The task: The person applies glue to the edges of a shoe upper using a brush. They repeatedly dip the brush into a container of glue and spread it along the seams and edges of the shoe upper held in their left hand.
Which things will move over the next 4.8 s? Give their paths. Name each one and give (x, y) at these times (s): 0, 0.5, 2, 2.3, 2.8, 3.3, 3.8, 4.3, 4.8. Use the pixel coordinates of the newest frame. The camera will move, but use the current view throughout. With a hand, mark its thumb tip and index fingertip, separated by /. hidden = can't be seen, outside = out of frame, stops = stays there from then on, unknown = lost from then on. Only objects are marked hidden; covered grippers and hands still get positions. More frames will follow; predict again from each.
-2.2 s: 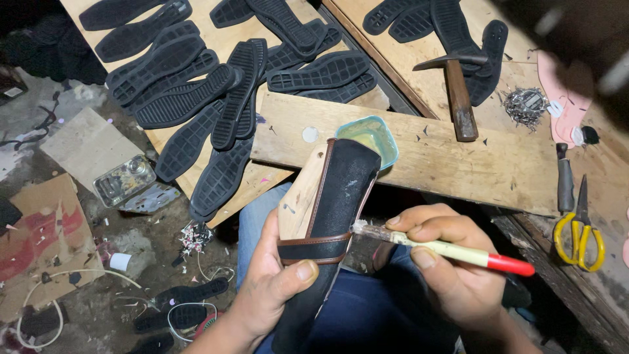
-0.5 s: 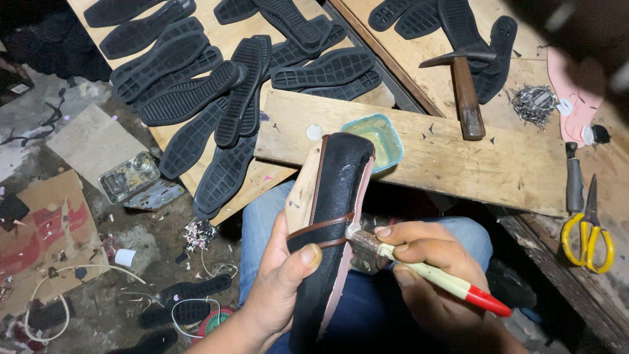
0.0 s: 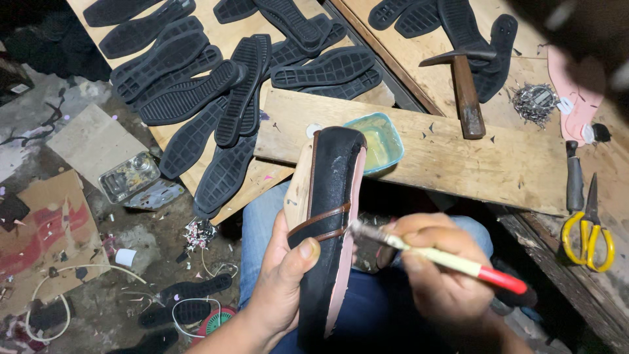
black shoe upper on wooden last: (324, 228) (313, 208) (303, 225) (295, 218) (317, 213) (313, 209) (313, 211) (321, 225) (319, 221)
cream brush with red tip: (438, 258) (411, 284) (392, 133) (421, 123) (417, 210) (416, 226) (411, 241) (420, 246) (416, 249)
left hand: (313, 244)/(321, 200) (330, 251)/(307, 194) (277, 236)/(300, 197) (273, 231)/(298, 196) (315, 230)/(320, 189) (324, 234)/(313, 188) (321, 230)/(314, 193) (314, 226)/(323, 195) (315, 228)/(319, 196)
right hand: (404, 251)/(408, 236) (387, 268)/(405, 255) (378, 143)/(385, 134) (405, 133)/(410, 124) (401, 219)/(402, 199) (387, 234)/(392, 215) (380, 243)/(382, 224) (385, 244)/(388, 225) (380, 250)/(384, 231)

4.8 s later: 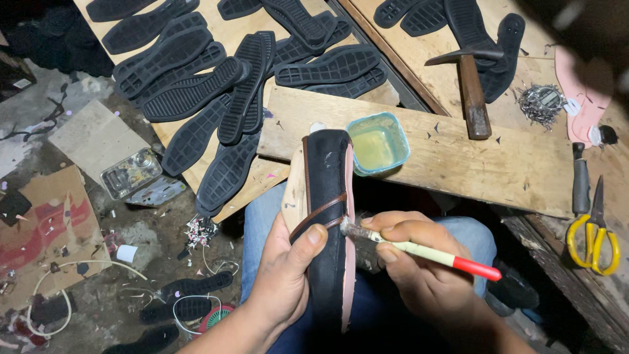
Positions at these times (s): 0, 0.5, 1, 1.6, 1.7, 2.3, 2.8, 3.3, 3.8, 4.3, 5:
black shoe upper on wooden last: (322, 221) (316, 211) (330, 216) (322, 204) (321, 204) (332, 213) (328, 208) (325, 207) (329, 212) (324, 206) (325, 207)
cream brush with red tip: (421, 251) (407, 298) (430, 263) (410, 298) (396, 311) (431, 260) (421, 277) (390, 318) (423, 243) (414, 268) (420, 309)
left hand: (318, 228)/(323, 195) (312, 219)/(306, 185) (324, 234)/(318, 183) (318, 222)/(309, 177) (315, 222)/(308, 176) (323, 237)/(309, 170) (320, 229)/(307, 166) (309, 220)/(310, 172) (313, 224)/(316, 174) (315, 214)/(308, 169) (304, 205)/(305, 165)
right hand: (384, 251)/(388, 232) (372, 277)/(383, 264) (392, 254)/(401, 236) (376, 284)/(387, 267) (372, 295)/(384, 279) (397, 253)/(403, 232) (383, 270)/(391, 249) (365, 305)/(373, 292) (391, 239)/(393, 221) (379, 263)/(385, 245) (390, 311)/(390, 301)

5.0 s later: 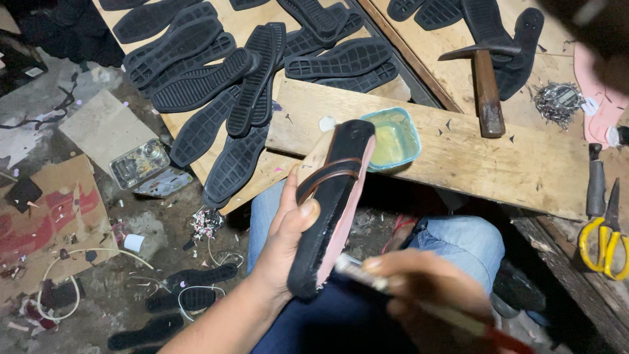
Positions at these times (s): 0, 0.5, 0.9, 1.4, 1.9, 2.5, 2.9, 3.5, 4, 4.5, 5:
black shoe upper on wooden last: (332, 202) (362, 233) (326, 221) (266, 222) (313, 204) (340, 204) (339, 201) (331, 198) stops
cream brush with red tip: (428, 307) (490, 166) (475, 153) (396, 132) (456, 186) (449, 243) (445, 250) (448, 276) (438, 266) (443, 285) (438, 271)
left hand: (312, 199)/(313, 159) (352, 281)/(388, 229) (328, 262)/(319, 196) (272, 252)/(259, 211) (334, 225)/(294, 186) (356, 236)/(336, 200) (355, 235)/(337, 198) (351, 231)/(330, 187) (351, 230)/(330, 188) (346, 230)/(328, 184) (348, 232)/(329, 182)
right hand: (396, 308)/(397, 297) (504, 171)/(486, 145) (468, 148)/(455, 129) (389, 141)/(394, 129) (457, 185)/(451, 174) (426, 247)/(431, 225) (415, 254)/(422, 234) (411, 279)/(424, 256) (405, 267)/(418, 245) (405, 286)/(417, 264) (405, 275)/(416, 253)

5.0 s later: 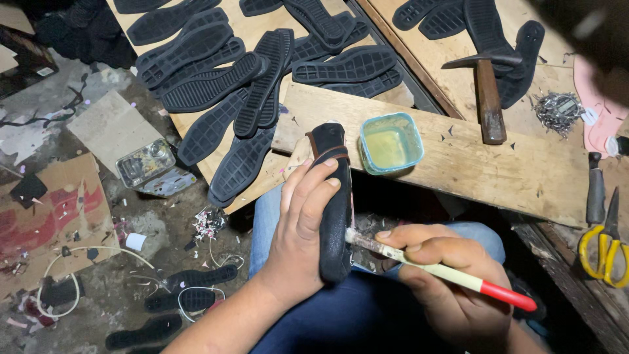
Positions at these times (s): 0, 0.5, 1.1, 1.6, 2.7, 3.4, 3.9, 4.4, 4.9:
black shoe upper on wooden last: (333, 200) (332, 200) (332, 200) (331, 201) (343, 227) (346, 236) (345, 234) (348, 239) (348, 240)
cream brush with red tip: (440, 270) (443, 281) (434, 287) (427, 299) (433, 303) (433, 295) (427, 302) (427, 292) (426, 290)
left hand: (351, 232)/(335, 181) (349, 234)/(334, 177) (350, 234)/(332, 176) (351, 232)/(330, 174) (358, 261)/(344, 186) (358, 269)/(348, 195) (369, 269)/(352, 199) (365, 270)/(357, 203) (362, 270)/(358, 205)
right hand: (407, 275)/(419, 252) (408, 278)/(420, 260) (397, 282)/(412, 264) (391, 289)/(409, 278) (395, 283)/(408, 278) (394, 280)/(410, 269) (394, 284)/(408, 279) (393, 273)/(408, 269) (389, 275)/(408, 268)

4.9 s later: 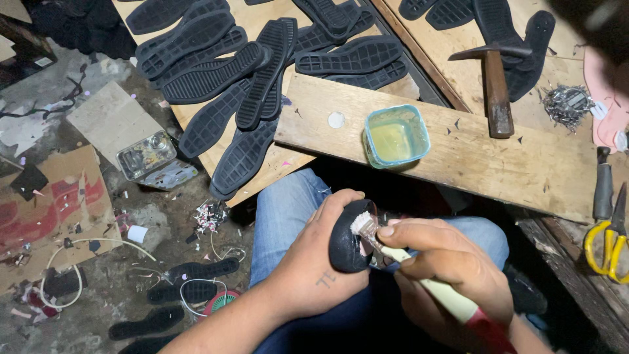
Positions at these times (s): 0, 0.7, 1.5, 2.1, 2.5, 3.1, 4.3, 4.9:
black shoe upper on wooden last: (352, 234) (351, 232) (349, 228) (348, 227) (360, 237) (358, 237) (344, 212) (344, 211)
cream brush with red tip: (432, 285) (435, 287) (424, 291) (420, 294) (468, 266) (453, 274) (447, 304) (428, 307)
left hand: (366, 265)/(363, 199) (371, 267)/(364, 204) (380, 262)/(363, 206) (374, 264)/(363, 206) (378, 272)/(380, 206) (367, 271)/(377, 202) (359, 247)/(350, 181) (359, 246)/(348, 179)
right hand: (395, 269)/(414, 263) (396, 271)/(411, 264) (392, 271)/(400, 270) (395, 271)/(398, 272) (426, 274)/(446, 249) (417, 265)/(436, 248) (407, 283)/(439, 271) (401, 293)/(411, 293)

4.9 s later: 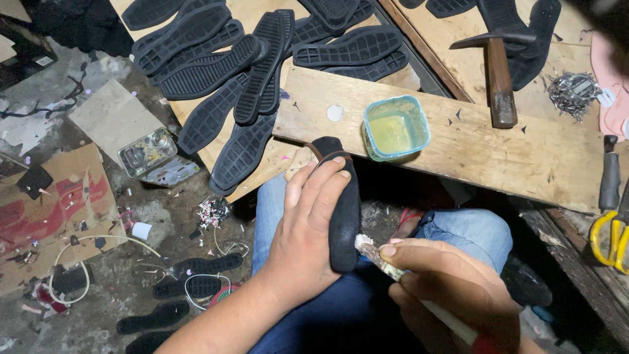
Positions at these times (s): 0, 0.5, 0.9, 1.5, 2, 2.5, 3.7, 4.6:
black shoe upper on wooden last: (342, 205) (343, 208) (342, 208) (350, 227) (351, 228) (348, 223) (349, 213) (354, 219)
cream brush with red tip: (428, 300) (448, 296) (446, 297) (441, 290) (439, 284) (432, 287) (483, 162) (484, 231)
left hand: (358, 240)/(345, 173) (359, 248)/(348, 173) (356, 248)/(347, 174) (360, 258)/(357, 187) (364, 256)/(363, 195) (372, 253)/(361, 198) (350, 264)/(357, 168) (366, 271)/(375, 185)
right hand: (400, 287)/(410, 286) (406, 273)/(431, 269) (405, 276)/(425, 274) (400, 267)/(422, 262) (394, 263)/(416, 257) (396, 270)/(405, 261) (467, 165)/(454, 156) (438, 232)/(444, 209)

